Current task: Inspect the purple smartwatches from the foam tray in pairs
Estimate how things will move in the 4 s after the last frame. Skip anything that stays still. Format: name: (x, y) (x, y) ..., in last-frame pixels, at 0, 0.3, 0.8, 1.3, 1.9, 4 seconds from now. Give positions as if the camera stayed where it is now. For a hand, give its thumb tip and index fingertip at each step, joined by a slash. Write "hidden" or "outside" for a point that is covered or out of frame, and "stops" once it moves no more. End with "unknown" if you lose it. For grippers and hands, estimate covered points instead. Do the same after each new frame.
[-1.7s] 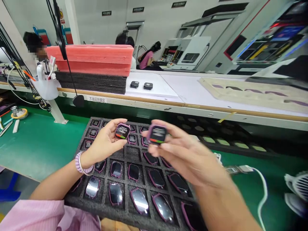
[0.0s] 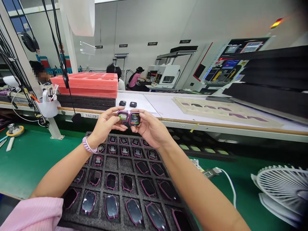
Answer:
purple smartwatch: (123, 117) (121, 107) (121, 102) (119, 103) (118, 119) (103, 134)
purple smartwatch: (135, 119) (138, 107) (135, 103) (137, 104) (134, 122) hidden
left hand: (121, 118)/(124, 108) (121, 112)/(121, 97) (124, 111)/(123, 91) (124, 111)/(121, 94) (122, 126)/(120, 111) (101, 137)/(102, 127)
right hand: (137, 114)/(132, 112) (140, 101)/(136, 98) (134, 112)/(134, 95) (135, 112)/(136, 96) (134, 130)/(132, 115) unknown

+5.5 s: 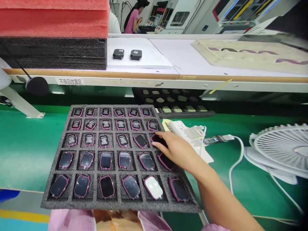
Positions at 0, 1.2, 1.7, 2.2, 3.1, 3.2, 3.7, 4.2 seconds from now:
purple smartwatch: (158, 139) (141, 141) (137, 155) (137, 155) (137, 155) (137, 155) (137, 155) (147, 149)
dark gray foam tray of watches: (115, 153) (115, 153) (114, 152) (112, 166) (114, 167) (114, 166) (116, 164) (116, 167)
black tray with cutouts: (173, 103) (173, 103) (173, 103) (173, 103) (150, 101) (150, 100) (142, 99) (142, 99)
right hand: (155, 139)/(154, 134) (137, 140)/(140, 131) (151, 133)/(151, 129) (169, 144)/(158, 142) (143, 110)/(142, 109) (143, 110)/(141, 109) (145, 127)/(147, 132) (137, 147)/(142, 144)

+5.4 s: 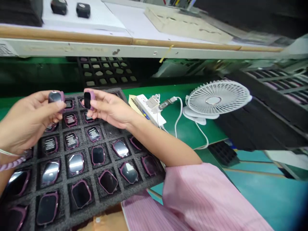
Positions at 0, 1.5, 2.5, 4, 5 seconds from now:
purple smartwatch: (56, 98) (51, 124) (51, 125) (49, 122) (59, 125)
purple smartwatch: (89, 99) outside hidden (13, 114) (41, 118)
left hand: (66, 103)/(65, 102) (60, 129)/(60, 112) (60, 129)/(60, 112) (63, 124)/(56, 107) (64, 126)/(64, 116)
right hand: (85, 102)/(84, 92) (70, 126)/(65, 116) (71, 124)/(64, 113) (72, 116)/(67, 108) (73, 124)/(72, 114)

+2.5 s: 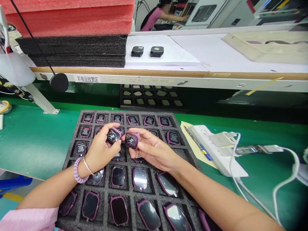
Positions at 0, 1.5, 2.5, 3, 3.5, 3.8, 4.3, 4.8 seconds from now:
purple smartwatch: (114, 135) (112, 132) (120, 137) stops
left hand: (118, 140)/(119, 126) (122, 137)/(115, 120) (123, 139)/(122, 130) (123, 140)/(121, 131) (121, 144)/(122, 128) (121, 133)/(124, 129) (123, 140)/(125, 131) (124, 140)/(124, 130)
right hand: (138, 144)/(131, 131) (137, 135)/(128, 125) (132, 140)/(128, 130) (133, 142)/(129, 130) (133, 144)/(130, 129) (136, 133)/(130, 131) (133, 139)/(130, 132) (133, 139)/(130, 131)

